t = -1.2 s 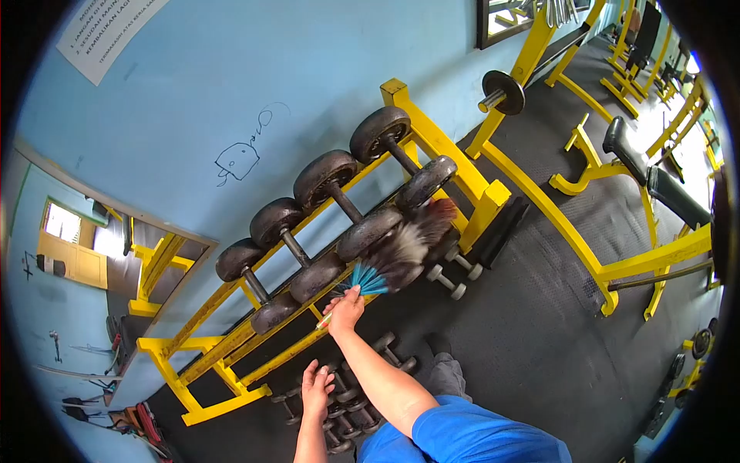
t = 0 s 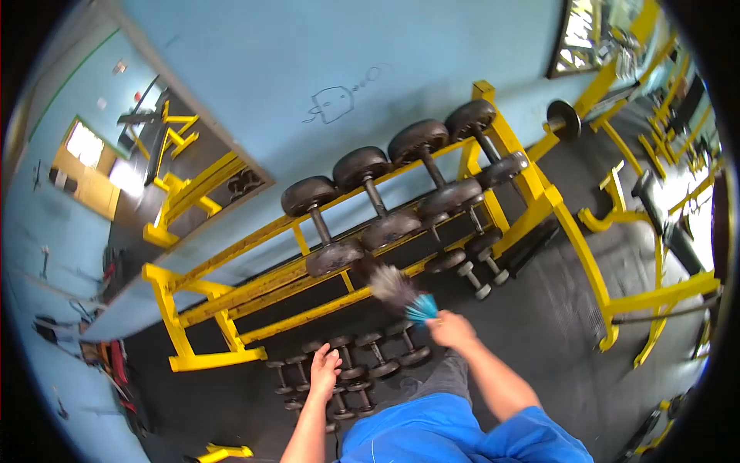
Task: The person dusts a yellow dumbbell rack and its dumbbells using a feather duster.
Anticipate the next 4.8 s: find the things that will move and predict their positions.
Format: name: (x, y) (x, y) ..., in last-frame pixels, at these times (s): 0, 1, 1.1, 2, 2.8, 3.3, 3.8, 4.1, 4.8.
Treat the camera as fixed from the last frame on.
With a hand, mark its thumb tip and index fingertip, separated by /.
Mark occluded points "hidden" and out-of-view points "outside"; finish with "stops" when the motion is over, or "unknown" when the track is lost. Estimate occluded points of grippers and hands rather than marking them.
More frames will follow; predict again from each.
feather duster with blue base: (397, 291) (382, 272) (344, 273) (266, 303) (224, 327) (336, 293) (295, 293) (215, 324) (302, 311)
left hand: (335, 353)/(328, 345) (373, 343)/(368, 343) (370, 347)/(366, 347) (302, 383)/(302, 380) (291, 397)/(294, 394) (295, 369)/(297, 365) (301, 377)/(300, 372) (283, 387)/(286, 383) (277, 381)/(280, 375)
right hand: (430, 321)/(439, 321) (425, 258)/(428, 249) (408, 265)/(413, 257) (299, 311)/(306, 306) (248, 335)/(256, 329) (373, 323)/(383, 323) (324, 336)/(333, 337) (239, 345)/(249, 342) (333, 350)/(342, 350)

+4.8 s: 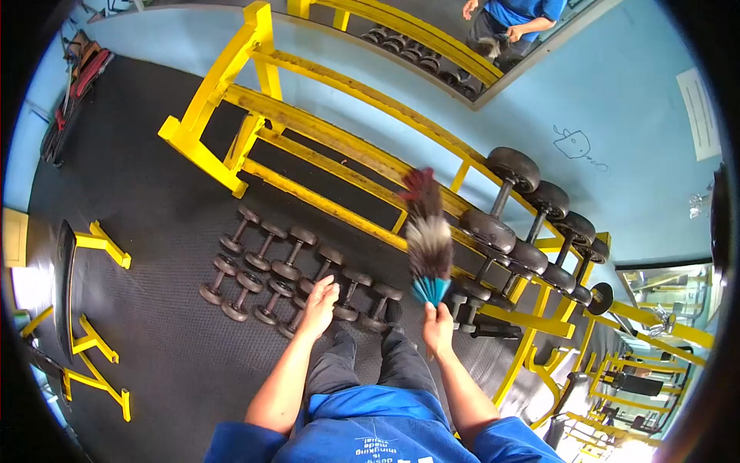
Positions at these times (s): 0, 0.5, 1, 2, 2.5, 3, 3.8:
feather duster with blue base: (428, 243) (502, 212) (505, 183) (241, 125) (276, 257) (329, 303) (325, 393)
left hand: (336, 287)/(333, 278) (460, 271)/(448, 255) (472, 241)/(459, 229) (249, 249)/(257, 241) (269, 273)/(273, 268) (330, 312)/(334, 312) (291, 409)/(275, 385)
right hand: (428, 305)/(429, 309) (501, 267)/(495, 271) (510, 235)/(505, 239) (269, 163)/(276, 163) (317, 326)/(324, 314) (380, 362)/(391, 358) (380, 439)/(390, 432)

